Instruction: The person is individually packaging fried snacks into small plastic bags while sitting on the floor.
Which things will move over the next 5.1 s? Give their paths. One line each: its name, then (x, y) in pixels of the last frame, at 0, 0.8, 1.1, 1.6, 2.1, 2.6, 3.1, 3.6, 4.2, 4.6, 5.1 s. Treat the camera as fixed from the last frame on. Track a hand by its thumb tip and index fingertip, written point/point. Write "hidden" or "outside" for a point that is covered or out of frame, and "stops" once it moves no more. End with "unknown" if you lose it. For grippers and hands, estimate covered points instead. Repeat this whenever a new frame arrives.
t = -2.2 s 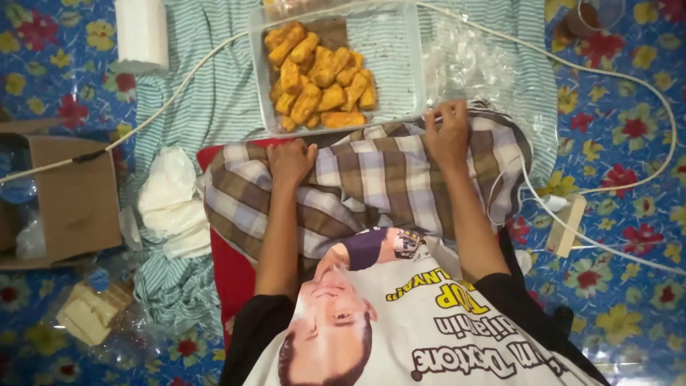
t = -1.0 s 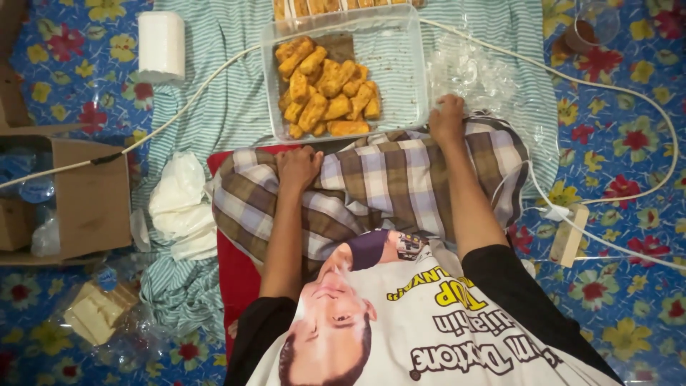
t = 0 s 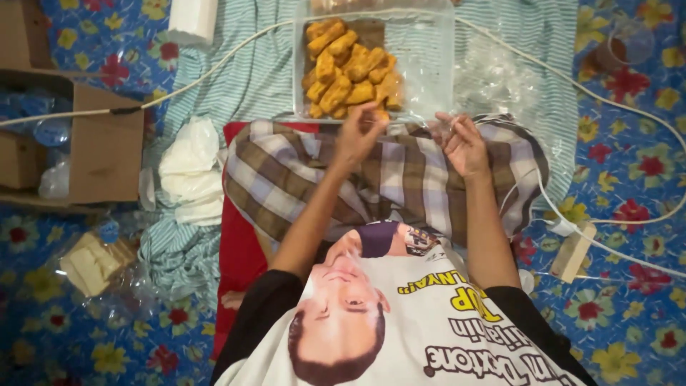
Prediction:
small clear plastic bag: (416, 105) (407, 106) (420, 99) (419, 92) (420, 118) (419, 116) (407, 127) (410, 115) (407, 101) (408, 116) (404, 121)
left hand: (386, 122)/(377, 103) (404, 110)/(397, 104) (428, 133)/(422, 122) (417, 124)/(413, 116) (401, 145)/(400, 139) (374, 125)/(371, 116) (376, 116)/(374, 115) (375, 107)/(373, 108) (365, 102)/(357, 90) (366, 102)/(363, 93) (364, 105)/(364, 104)
right hand: (457, 122)/(456, 122) (445, 117)/(444, 118) (456, 111)/(455, 112) (444, 117)/(443, 115) (449, 103)/(436, 96) (468, 97)/(467, 94) (464, 103)/(458, 94) (462, 93)/(467, 93) (469, 97)/(470, 101) (462, 108)/(463, 107) (462, 109)/(464, 109)

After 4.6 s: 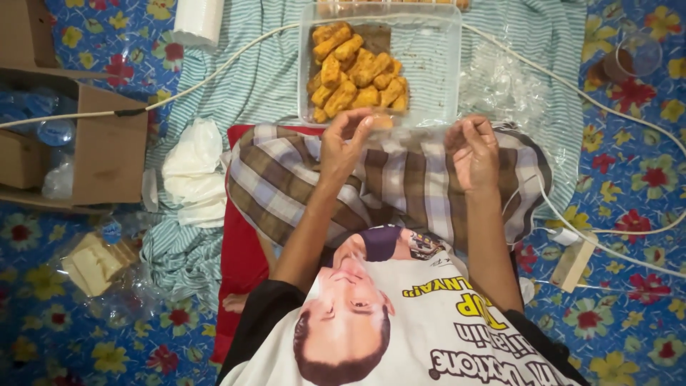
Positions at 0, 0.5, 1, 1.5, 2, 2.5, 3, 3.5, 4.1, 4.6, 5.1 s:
small clear plastic bag: (413, 127) (408, 132) (415, 128) (423, 145) (424, 138) (422, 146) (403, 129) (392, 128) stops
left hand: (372, 118)/(370, 108) (370, 121)/(370, 121) (413, 143)/(417, 146) (405, 141)/(398, 133) (401, 137)/(393, 127) (395, 152)/(388, 146) (371, 158)/(365, 145) (213, 135)/(215, 137) (198, 155)/(189, 156) (197, 156)/(194, 157) (197, 151)/(194, 151)
right hand: (468, 123)/(469, 123) (467, 125)/(470, 125) (462, 128)/(423, 129) (457, 114)/(445, 98) (450, 120)/(434, 105) (443, 133)/(427, 121) (434, 143)/(431, 132) (446, 146)/(441, 138) stops

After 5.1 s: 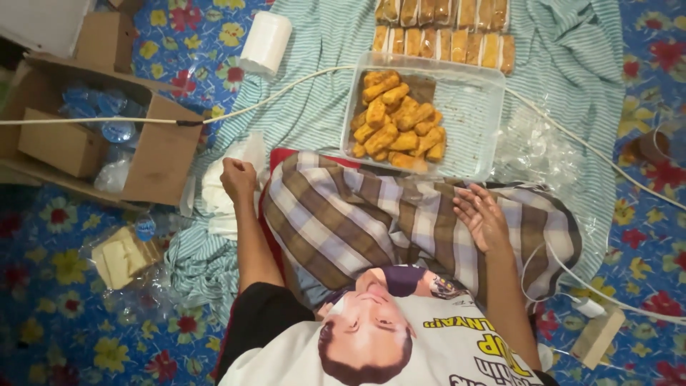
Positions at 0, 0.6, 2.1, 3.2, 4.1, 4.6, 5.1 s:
white paper liner: (250, 153) (336, 119) (423, 170) (372, 133) stops
golden fried snack: (419, 114) (419, 114) (419, 114) (420, 106) (409, 98) (413, 100) (416, 105)
left hand: (242, 166)/(240, 166) (334, 142)/(323, 132) (418, 175)/(412, 165) (372, 141)/(367, 134) (372, 142)/(367, 135) (373, 144)/(369, 138) (371, 135)/(367, 129)
right hand: (477, 198)/(473, 185) (473, 199)/(470, 185) (420, 159)/(416, 155) (411, 107)/(433, 104) (406, 107)/(422, 90) (406, 110)/(422, 90) (411, 114)/(431, 87)

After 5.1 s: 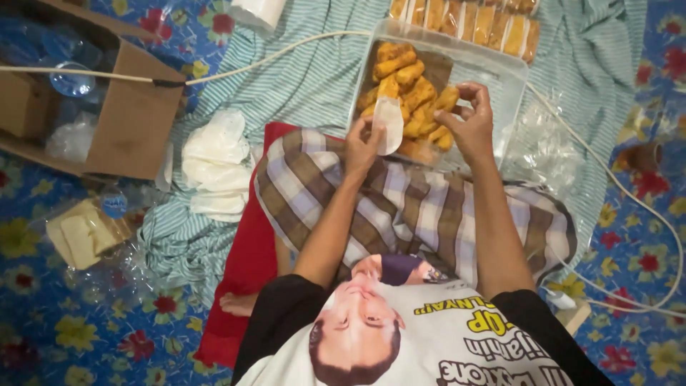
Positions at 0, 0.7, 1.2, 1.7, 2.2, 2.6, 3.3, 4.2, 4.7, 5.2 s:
white paper liner: (387, 125) (395, 148) (395, 149) (407, 146) (427, 153) (454, 160) (473, 170) (459, 169) (437, 157) (396, 114)
golden fried snack: (445, 103) (402, 145) (400, 146) (399, 145) (421, 147) (448, 152) (464, 167) (451, 169) (429, 158) (388, 113)
left hand: (383, 124)/(379, 117) (389, 131)/(391, 121) (391, 136)/(393, 125) (396, 139)/(392, 125) (415, 138)/(415, 122) (434, 166)/(433, 149) (447, 189)/(446, 166) (454, 193)/(443, 158) (426, 175)/(419, 154) (384, 132)/(376, 116)
right hand: (437, 112)/(463, 84) (400, 146)/(411, 114) (395, 147)/(411, 121) (432, 127)/(436, 121) (444, 125)/(414, 125) (472, 136)/(438, 128) (503, 160)/(460, 137) (486, 157)/(441, 136) (470, 153)/(432, 136) (499, 154)/(470, 141)

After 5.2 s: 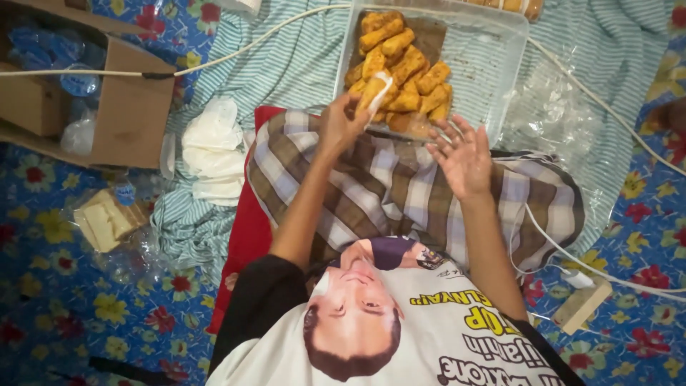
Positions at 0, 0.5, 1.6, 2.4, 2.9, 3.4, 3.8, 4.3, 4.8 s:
small clear plastic bag: (413, 128) (413, 128) (410, 130) (452, 150) (440, 153) (438, 141) (430, 144) (430, 160) (428, 136)
white paper liner: (378, 93) (399, 73) (380, 83) stops
golden fried snack: (371, 93) (392, 74) (374, 82) stops
left hand: (369, 113)/(360, 97) (392, 89)/(384, 74) (403, 125)/(386, 129) (435, 162)/(430, 153) (444, 156)/(440, 128) (425, 152)/(422, 133) (429, 158)/(427, 154) (424, 177)/(420, 173) (412, 145)/(411, 139)
right hand: (486, 128)/(454, 116) (504, 157)/(476, 142) (494, 155)/(473, 142) (472, 137)/(468, 133) (455, 146)/(452, 147) (437, 148)/(436, 151) (427, 147)/(432, 133) (437, 148)/(438, 146) (390, 195)/(399, 162)

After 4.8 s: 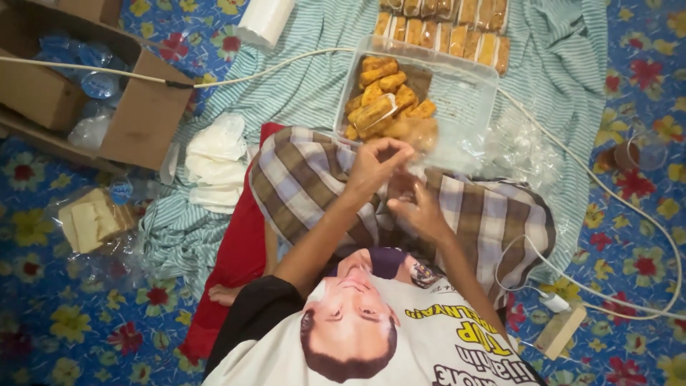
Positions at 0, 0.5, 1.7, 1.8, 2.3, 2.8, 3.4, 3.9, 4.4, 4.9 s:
small clear plastic bag: (423, 148) (438, 161) (391, 130) (394, 131) (398, 147) (398, 143) (396, 144) (398, 135) (395, 131) (392, 131)
left hand: (412, 150)/(410, 147) (421, 177)/(426, 170) (367, 152)/(362, 134) (370, 153)/(366, 134) (374, 156)/(373, 142) (377, 151)/(376, 137) (374, 150)/(373, 137) (375, 137)/(375, 126) stops
right hand: (388, 201)/(396, 173) (473, 157)/(465, 135) (464, 155)/(441, 148) (474, 196)/(432, 204) (448, 202)/(407, 217) (431, 198)/(397, 225) (470, 173)/(433, 163) (451, 182)/(423, 176) stops

